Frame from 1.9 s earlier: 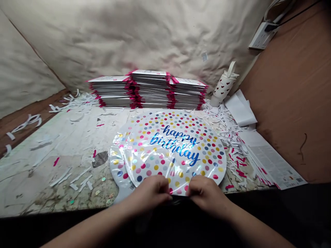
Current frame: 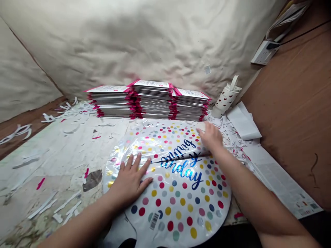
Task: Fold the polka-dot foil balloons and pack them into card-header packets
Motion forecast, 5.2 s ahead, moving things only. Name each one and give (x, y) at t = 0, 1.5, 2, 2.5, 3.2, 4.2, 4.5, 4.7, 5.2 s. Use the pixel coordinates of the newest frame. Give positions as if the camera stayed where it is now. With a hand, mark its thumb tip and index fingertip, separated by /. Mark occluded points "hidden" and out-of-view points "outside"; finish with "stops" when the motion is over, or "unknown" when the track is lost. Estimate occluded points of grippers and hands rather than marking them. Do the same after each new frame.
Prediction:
polka-dot happy birthday foil balloon: (165, 143) (166, 146) (165, 143) (156, 139) (186, 120) (161, 182) (162, 185) (163, 186) (163, 168)
left hand: (151, 177)/(150, 159) (185, 177)/(177, 155) (186, 177)/(175, 154) (168, 191)/(168, 190) (143, 180)/(142, 157) (155, 143)/(154, 136) (187, 172)/(191, 160) (183, 171)/(188, 158) (148, 165)/(155, 156)
right hand: (193, 132)/(199, 127) (194, 164)/(198, 150) (207, 137)/(215, 132) (145, 170)/(130, 154) (184, 117)/(182, 117) (188, 200)/(182, 202) (192, 200)/(185, 203) (193, 199)/(186, 201) (188, 162)/(193, 171)

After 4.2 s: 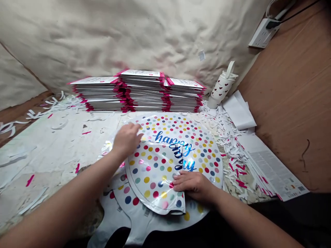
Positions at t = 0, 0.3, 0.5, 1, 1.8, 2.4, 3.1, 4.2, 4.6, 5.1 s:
polka-dot happy birthday foil balloon: (158, 174) (160, 177) (160, 178) (159, 161) (155, 162) (166, 182) (169, 162) (164, 156) (172, 148) (160, 139)
white and pink card packet: (272, 167) (272, 167) (272, 167) (272, 167) (272, 167) (272, 167) (272, 167) (272, 167) (272, 167) (265, 159)
left hand: (146, 136)/(146, 129) (179, 164)/(185, 152) (175, 162)/(181, 150) (140, 158)/(148, 149) (164, 203)/(162, 173) (156, 191)/(167, 174) (157, 165)/(154, 171) (160, 162)/(154, 148) (172, 149)/(167, 151) (161, 142)/(158, 140)
right hand: (180, 190)/(173, 192) (184, 190)/(177, 193) (185, 190)/(178, 191) (181, 154)/(186, 163) (172, 184)/(176, 159) (187, 184)/(192, 159) (180, 153)/(181, 153) (165, 155)/(168, 142) (181, 150)/(184, 134) (276, 164)/(273, 162)

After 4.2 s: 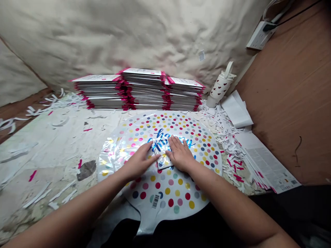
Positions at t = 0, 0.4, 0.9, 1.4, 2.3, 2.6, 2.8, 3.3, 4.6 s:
polka-dot happy birthday foil balloon: (164, 152) (172, 143) (161, 135) (134, 141) (202, 130) (190, 134) (178, 139) (179, 146) (160, 151)
white and pink card packet: (265, 161) (265, 161) (260, 154) (221, 131) (184, 157) (163, 183) (161, 186) (167, 194) (168, 141)
left hand: (161, 157)/(155, 144) (173, 145)/(168, 147) (162, 137)/(159, 135) (131, 146)/(129, 140) (206, 186)/(199, 163) (165, 190)/(164, 191) (173, 163)/(167, 158) (176, 162)/(170, 166) (159, 163)/(145, 134)
right hand: (165, 150)/(168, 138) (181, 145)/(184, 130) (270, 159)/(267, 157) (222, 153)/(219, 138) (204, 133)/(203, 132) (191, 136)/(190, 135) (180, 138)/(180, 138) (184, 150)/(181, 148) (178, 158)/(173, 148)

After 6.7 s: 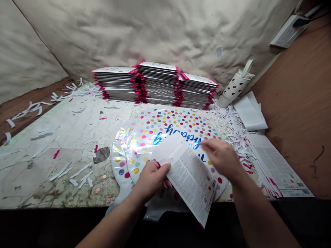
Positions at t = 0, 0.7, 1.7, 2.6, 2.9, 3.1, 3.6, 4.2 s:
white and pink card packet: (187, 176) (191, 186) (194, 186) (170, 151) (168, 145) (169, 143) (169, 148) (176, 151)
left hand: (172, 163)/(172, 177) (175, 168)/(175, 175) (181, 170)/(181, 182) (160, 180)/(166, 174) (164, 162)/(157, 158) (157, 157)/(156, 155) (162, 158)/(160, 159) (162, 160)/(162, 167)
right hand: (205, 145)/(200, 145) (202, 151)/(199, 154) (203, 160)/(198, 163) (180, 180)/(174, 177) (180, 163)/(179, 157) (176, 169)/(166, 158) (171, 172)/(166, 166) (172, 168)/(164, 168)

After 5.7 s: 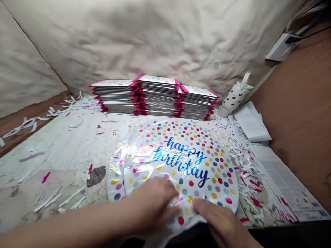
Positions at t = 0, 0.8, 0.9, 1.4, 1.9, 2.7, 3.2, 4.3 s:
polka-dot happy birthday foil balloon: (178, 165) (182, 166) (182, 166) (178, 168) (175, 169) (173, 145) (172, 146) (155, 139)
right hand: (207, 223)/(191, 209) (196, 221)/(193, 204) (194, 218)/(186, 211) (207, 213)/(210, 183) (231, 205)/(217, 184) (214, 143)/(215, 148) (180, 173)/(182, 155) (146, 169)/(134, 152)

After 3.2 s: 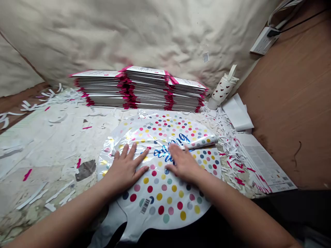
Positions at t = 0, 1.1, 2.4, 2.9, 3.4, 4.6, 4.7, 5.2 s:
polka-dot happy birthday foil balloon: (164, 138) (146, 131) (165, 174) (162, 176) (164, 164) (161, 162) (164, 164) (177, 179)
left hand: (147, 166)/(147, 150) (146, 179)/(149, 178) (136, 127)/(135, 129) (146, 129)/(148, 125) (172, 164)/(178, 152) (169, 194)/(168, 169) (164, 185)/(165, 167) (160, 188)/(172, 175)
right hand: (172, 161)/(174, 145) (139, 160)/(126, 144) (179, 193)/(169, 191) (183, 191)/(173, 191) (195, 172)/(192, 179) (189, 173)/(182, 169) (185, 179)/(178, 179) (192, 184)/(196, 161)

